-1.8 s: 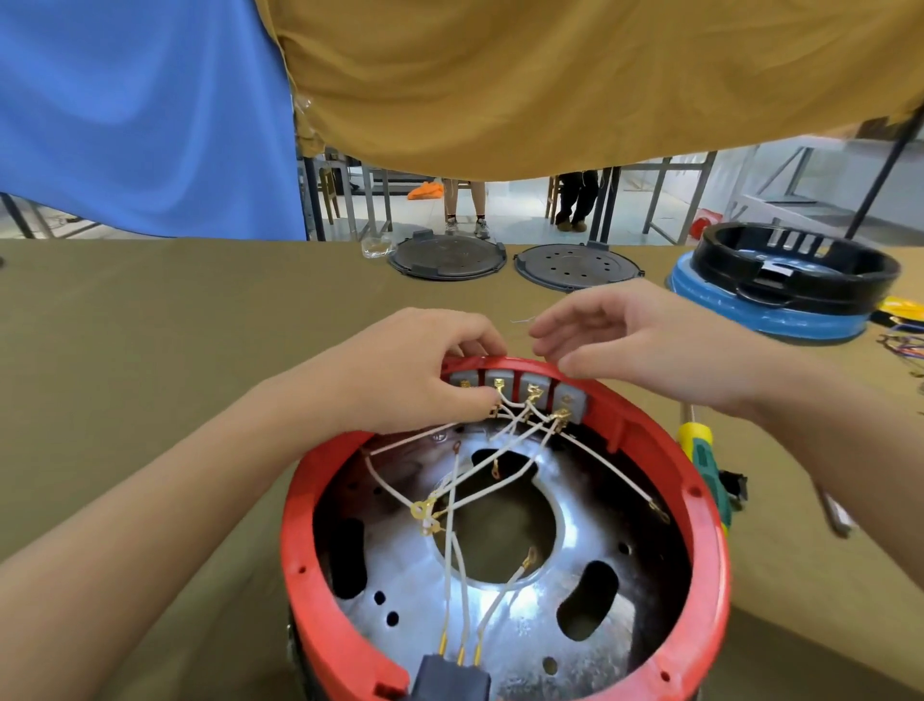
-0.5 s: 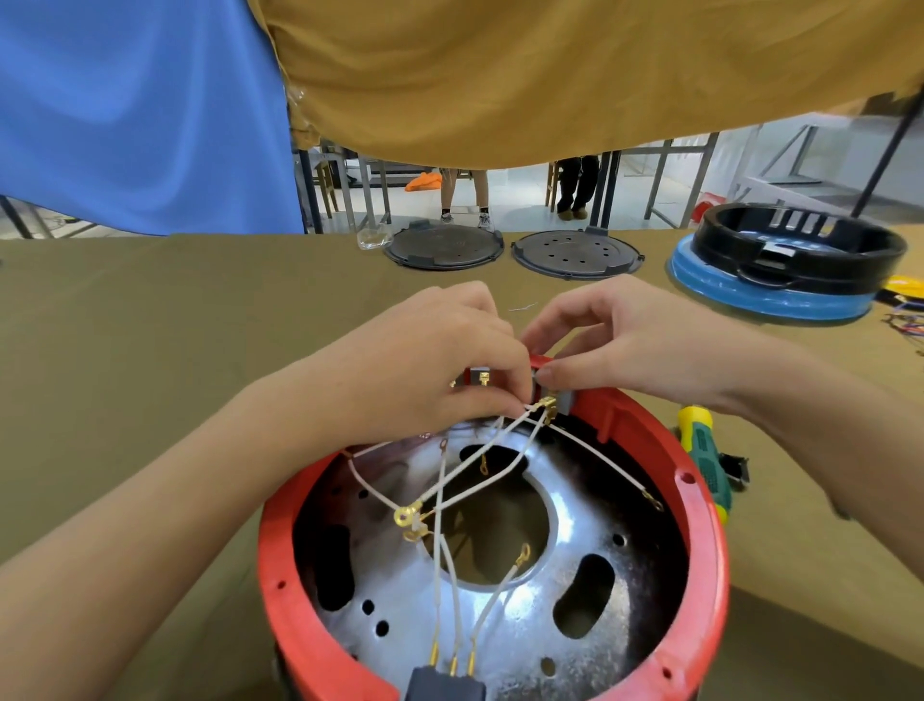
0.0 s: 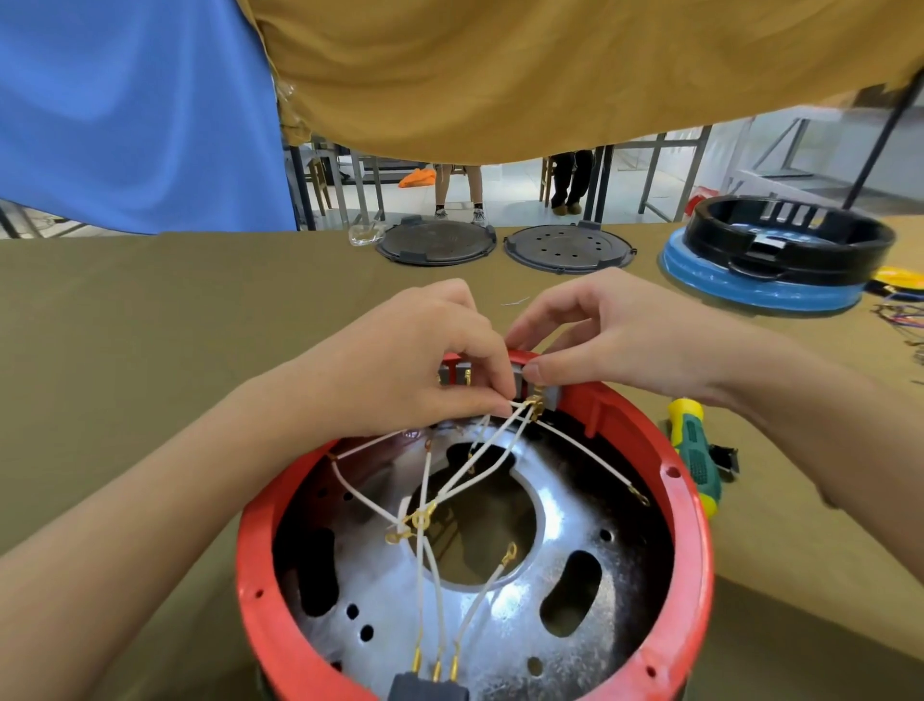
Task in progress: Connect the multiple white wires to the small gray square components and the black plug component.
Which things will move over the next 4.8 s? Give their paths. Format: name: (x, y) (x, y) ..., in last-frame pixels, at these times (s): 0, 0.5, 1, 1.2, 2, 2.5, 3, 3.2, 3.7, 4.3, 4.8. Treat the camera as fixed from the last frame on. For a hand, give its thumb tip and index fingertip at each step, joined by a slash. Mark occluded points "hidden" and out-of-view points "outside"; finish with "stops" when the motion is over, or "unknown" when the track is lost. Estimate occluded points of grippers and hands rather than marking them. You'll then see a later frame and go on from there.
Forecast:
round red appliance housing with black base: (475, 543) (477, 543) (478, 544) (475, 543) (476, 543) (484, 537) (556, 547) stops
white wires with brass terminals: (474, 445) (472, 445) (473, 446) (471, 445) (473, 444) (475, 444) (493, 451) (493, 452) (495, 444) stops
left hand: (517, 410)/(515, 400) (512, 410)/(508, 391) (511, 410)/(514, 397) (506, 408)/(504, 400) (515, 404)/(508, 398) (486, 403)/(499, 329) (488, 420)/(472, 366) (490, 366)/(482, 361) (487, 355)/(502, 356) (487, 356)/(502, 360) (487, 356)/(497, 363)
right hand: (521, 374)/(499, 347) (521, 375)/(500, 347) (521, 375)/(500, 348) (520, 375)/(500, 346) (520, 375)/(499, 348) (485, 401)/(507, 388) (487, 409)/(498, 412) (483, 414)/(499, 416) (491, 414)/(498, 419) (492, 413)/(492, 416) (490, 405)/(497, 411)

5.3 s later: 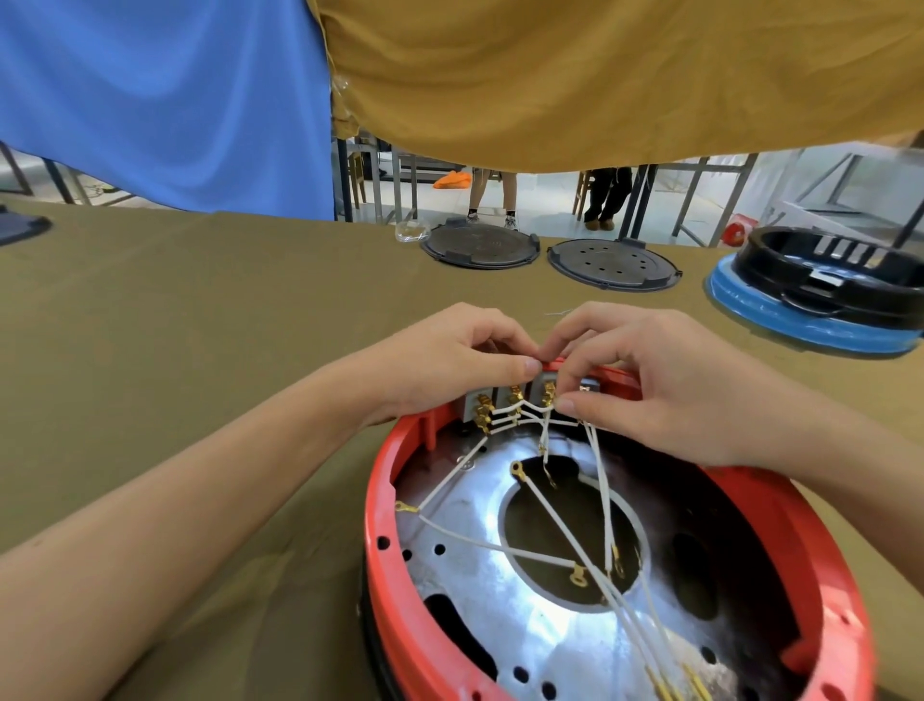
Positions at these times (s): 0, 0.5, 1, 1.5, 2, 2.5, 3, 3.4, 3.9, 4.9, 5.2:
round red appliance housing with black base: (609, 555) (607, 557) (595, 550) (584, 540) (586, 542) (590, 542) (621, 546) (632, 553) (630, 560) stops
left hand: (540, 364)/(554, 368) (544, 361)/(559, 369) (537, 359)/(551, 363) (537, 355)/(540, 361) (541, 356)/(542, 364) (543, 357)/(546, 366) (539, 367)/(518, 377) (554, 357)/(520, 380) (547, 352)/(528, 380) stops
right hand: (554, 406)/(558, 415) (552, 401)/(559, 411) (584, 416)/(583, 408) (530, 385)/(568, 412) (551, 393)/(572, 415) (558, 397)/(545, 404) (548, 392)/(561, 379) (563, 415)/(583, 368) (555, 417)/(584, 370) (555, 402)/(588, 347) (560, 407)/(593, 372)

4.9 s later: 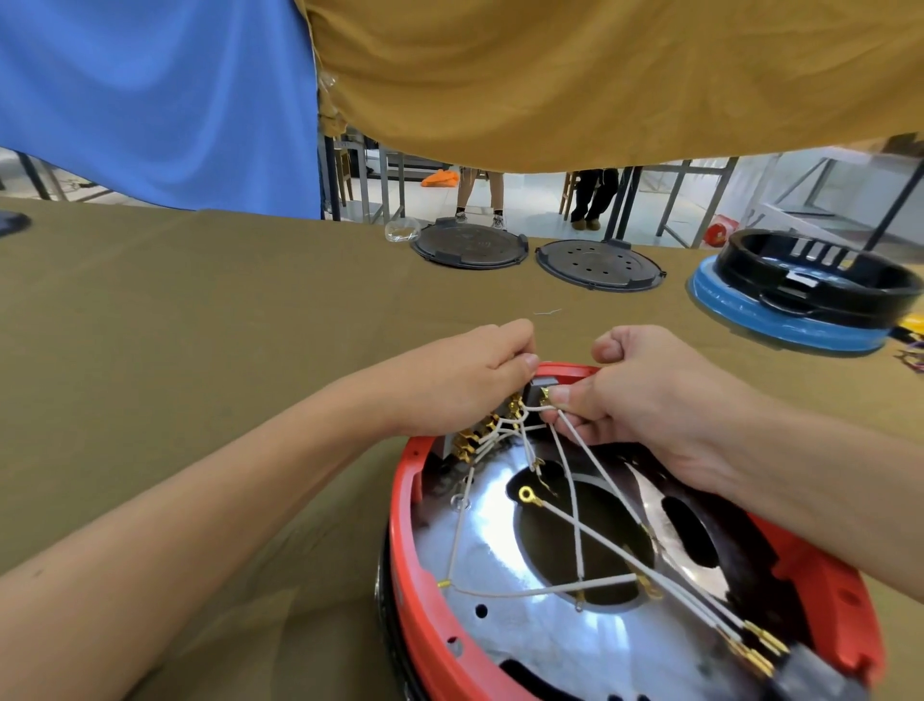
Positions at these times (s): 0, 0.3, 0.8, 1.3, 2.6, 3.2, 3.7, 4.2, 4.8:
round red appliance housing with black base: (618, 552) (619, 550) (614, 549) (603, 536) (599, 535) (549, 510) (594, 550) (575, 477) (551, 436)
white wires with brass terminals: (539, 460) (539, 460) (540, 457) (547, 447) (547, 440) (558, 419) stops
black plug component: (814, 678) (814, 678) (814, 678) (814, 678) (814, 678) (814, 678) (716, 671) (739, 527) (714, 413)
left hand: (539, 354)/(516, 376) (540, 352)/(519, 379) (539, 352)/(520, 380) (548, 346)/(531, 371) (528, 355)/(520, 359) (518, 333)/(505, 323) (530, 501)/(556, 521) (431, 412)/(476, 359) (419, 352)/(419, 312)
right hand: (545, 399)/(576, 346) (550, 404)/(582, 370) (550, 407)/(586, 366) (547, 398)/(579, 364) (544, 362)/(534, 341) (565, 339)/(552, 317) (657, 659)/(637, 619) (711, 525)/(686, 514) (674, 392)/(652, 369)

